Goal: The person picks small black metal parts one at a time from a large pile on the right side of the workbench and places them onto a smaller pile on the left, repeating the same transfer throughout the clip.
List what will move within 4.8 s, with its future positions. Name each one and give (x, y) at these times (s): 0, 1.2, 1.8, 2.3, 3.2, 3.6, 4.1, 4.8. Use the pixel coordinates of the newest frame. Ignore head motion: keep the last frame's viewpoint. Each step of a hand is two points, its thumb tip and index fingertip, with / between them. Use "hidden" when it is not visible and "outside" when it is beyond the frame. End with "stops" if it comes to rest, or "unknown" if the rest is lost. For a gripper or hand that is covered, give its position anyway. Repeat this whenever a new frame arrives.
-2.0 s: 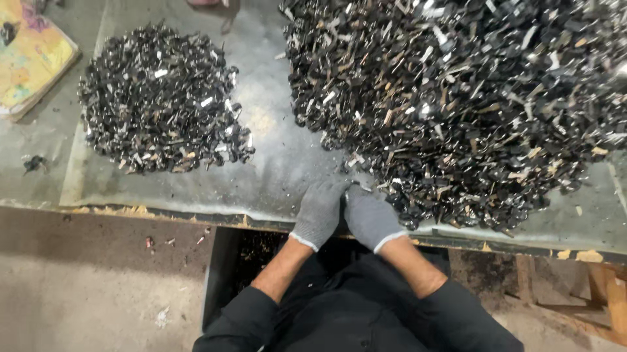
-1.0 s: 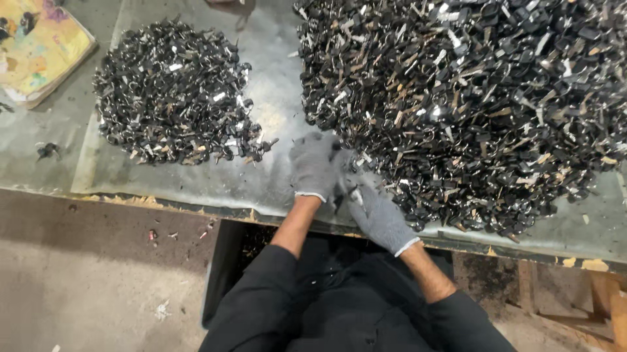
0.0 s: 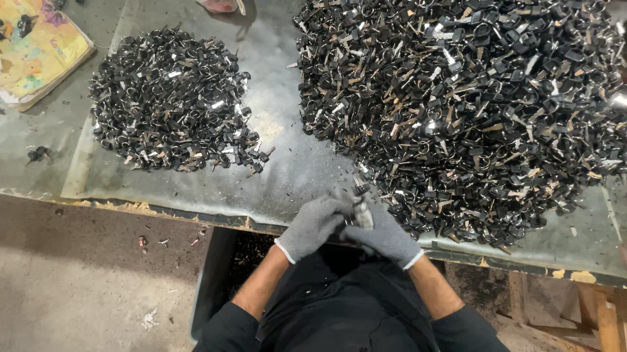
black-headed keys on a ring: (349, 217) (347, 195) (350, 197) (356, 197) (352, 207) hidden hidden hidden
left hand: (340, 221)/(348, 212) (344, 211)/(345, 202) (343, 209)/(342, 208) (343, 210)/(345, 203) (344, 215)/(338, 217) (365, 208)/(355, 192) (352, 208)/(363, 199) (344, 210)/(344, 203)
right hand: (346, 232)/(346, 212) (353, 219)/(357, 179) (358, 215)/(360, 185) (359, 217)/(364, 206) (358, 218)/(364, 216) (363, 229)/(365, 222) (361, 224)/(367, 196) (357, 218)/(363, 186)

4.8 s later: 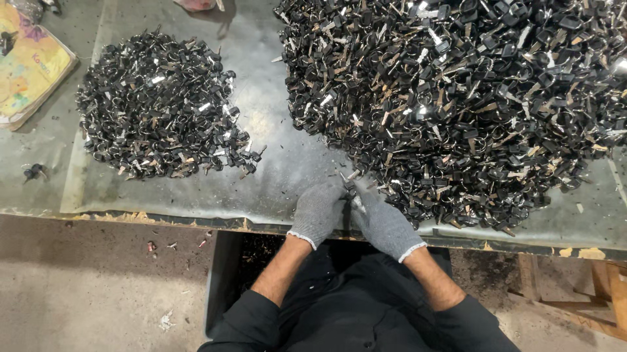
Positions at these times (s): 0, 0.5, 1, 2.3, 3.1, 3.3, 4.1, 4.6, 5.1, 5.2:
black-headed keys on a ring: (349, 185) (350, 187) (352, 189) (355, 188) (351, 186) (352, 198) (354, 193) (228, 189) stops
black-headed keys on a ring: hidden hidden hidden hidden hidden hidden hidden (356, 166) (355, 190) (351, 192)
left hand: (343, 203)/(342, 196) (344, 202)/(343, 197) (346, 201)/(350, 188) (345, 201)/(350, 185) (341, 201)/(344, 186) (345, 205)/(336, 204) (344, 207)/(340, 206) (367, 166)/(363, 156) (343, 202)/(338, 190) (344, 201)/(344, 195)
right hand: (357, 210)/(360, 177) (363, 207)/(366, 190) (356, 202)/(361, 175) (353, 208)/(365, 184) (359, 203)/(361, 193) (361, 214)/(369, 198) (355, 206)/(367, 173) (357, 214)/(363, 184) (355, 209)/(369, 178) (354, 208)/(364, 194)

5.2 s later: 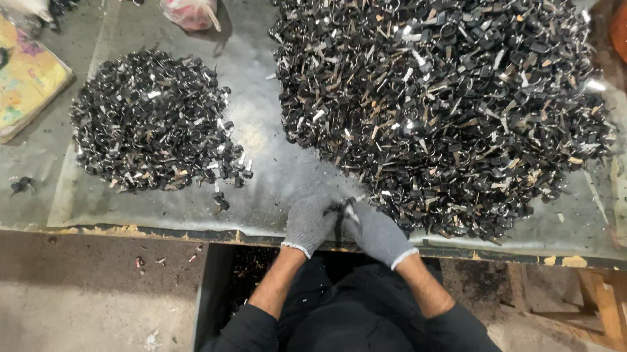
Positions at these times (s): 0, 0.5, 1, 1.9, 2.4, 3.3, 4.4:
left hand: (337, 214)/(336, 207) (335, 209)/(344, 196) (337, 211)/(343, 202) (338, 212)/(344, 197) (340, 212)/(339, 209) (334, 216)/(329, 215) (335, 220)/(332, 224)
right hand: (346, 221)/(356, 206) (348, 213)/(350, 211) (355, 219)/(358, 213) (350, 211)/(357, 207) (350, 211)/(344, 180) (359, 230)/(361, 217) (351, 221)/(356, 212)

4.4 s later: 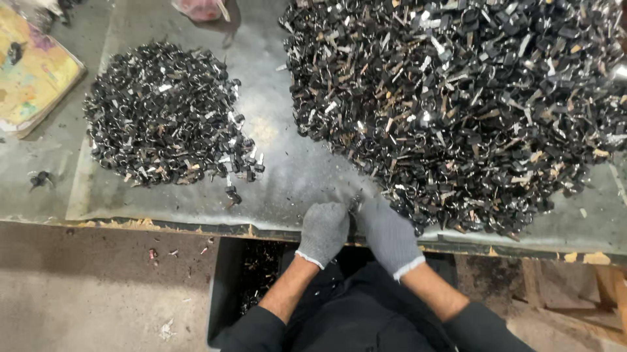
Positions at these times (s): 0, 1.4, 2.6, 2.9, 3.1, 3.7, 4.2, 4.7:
black-headed keys on a ring: (354, 202) (355, 198) (354, 193) (351, 195) (351, 189) (353, 205) (351, 202) (263, 157)
left hand: (346, 213)/(343, 217) (341, 209)/(341, 191) (342, 207)/(345, 205) (346, 208)/(347, 202) (342, 209)/(348, 197) (345, 212)/(340, 213) (345, 212)/(339, 213) (368, 181)/(375, 166)
right hand: (363, 215)/(368, 205) (359, 218)/(367, 199) (363, 208)/(359, 174) (358, 214)/(352, 178) (363, 222)/(363, 200) (361, 224)/(361, 221) (358, 217)/(368, 206) (361, 223)/(364, 195)

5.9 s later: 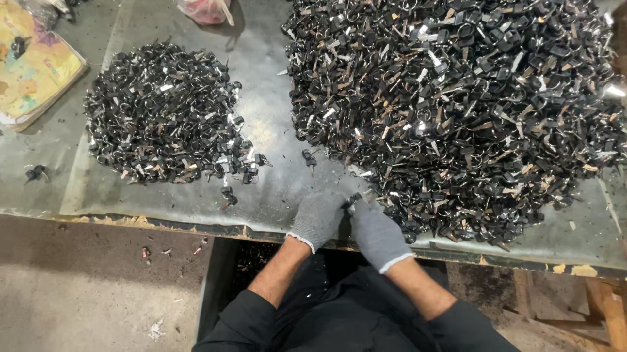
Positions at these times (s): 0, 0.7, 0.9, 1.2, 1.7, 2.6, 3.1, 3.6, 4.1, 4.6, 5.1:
small metal hand tool: (352, 209) (356, 221) (368, 208) (358, 213) (359, 211) (349, 212) (358, 218) (352, 216) (359, 216) (356, 218) (354, 217)
left hand: (339, 211)/(344, 203) (347, 214)/(345, 205) (346, 216)/(343, 208) (344, 213)/(345, 212) (345, 212)/(349, 202) (339, 215)/(348, 201) (341, 218)/(334, 219) (338, 220)/(342, 211) (339, 222)/(338, 224) stops
right hand: (356, 217)/(363, 205) (364, 223)/(369, 213) (360, 216)/(368, 201) (358, 222)/(360, 208) (362, 221)/(371, 198) (354, 219)/(361, 213) (363, 229)/(368, 222) (355, 224)/(361, 217) (352, 221)/(357, 220) (359, 231)/(361, 220) (350, 224)/(357, 218)

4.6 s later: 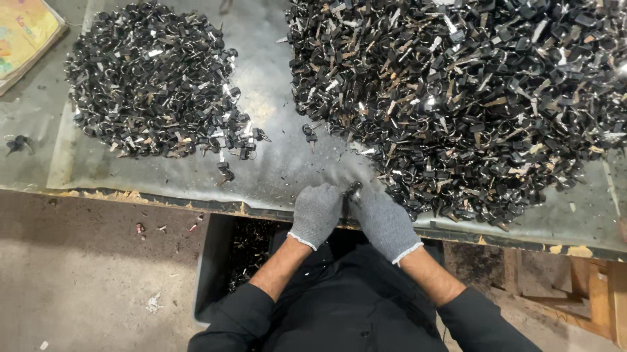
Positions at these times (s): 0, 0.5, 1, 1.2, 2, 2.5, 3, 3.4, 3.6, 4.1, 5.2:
black-headed keys on a ring: hidden hidden hidden hidden hidden (353, 167) (353, 183) (354, 180) (355, 179) (357, 177) (351, 179)
left hand: (338, 198)/(337, 199) (340, 200)/(340, 199) (340, 197)/(338, 196) (339, 198)/(339, 198) (339, 198)/(337, 196) (357, 182)/(354, 168) (343, 192)/(345, 185) stops
right hand: (357, 209)/(360, 199) (349, 202)/(356, 196) (359, 201)/(362, 191) (350, 206)/(358, 206) (360, 200)/(372, 187) (360, 211)/(367, 183) (351, 204)/(354, 193) (355, 197)/(363, 187) (360, 195)/(369, 187) (363, 195)/(368, 189) (356, 195)/(364, 185)

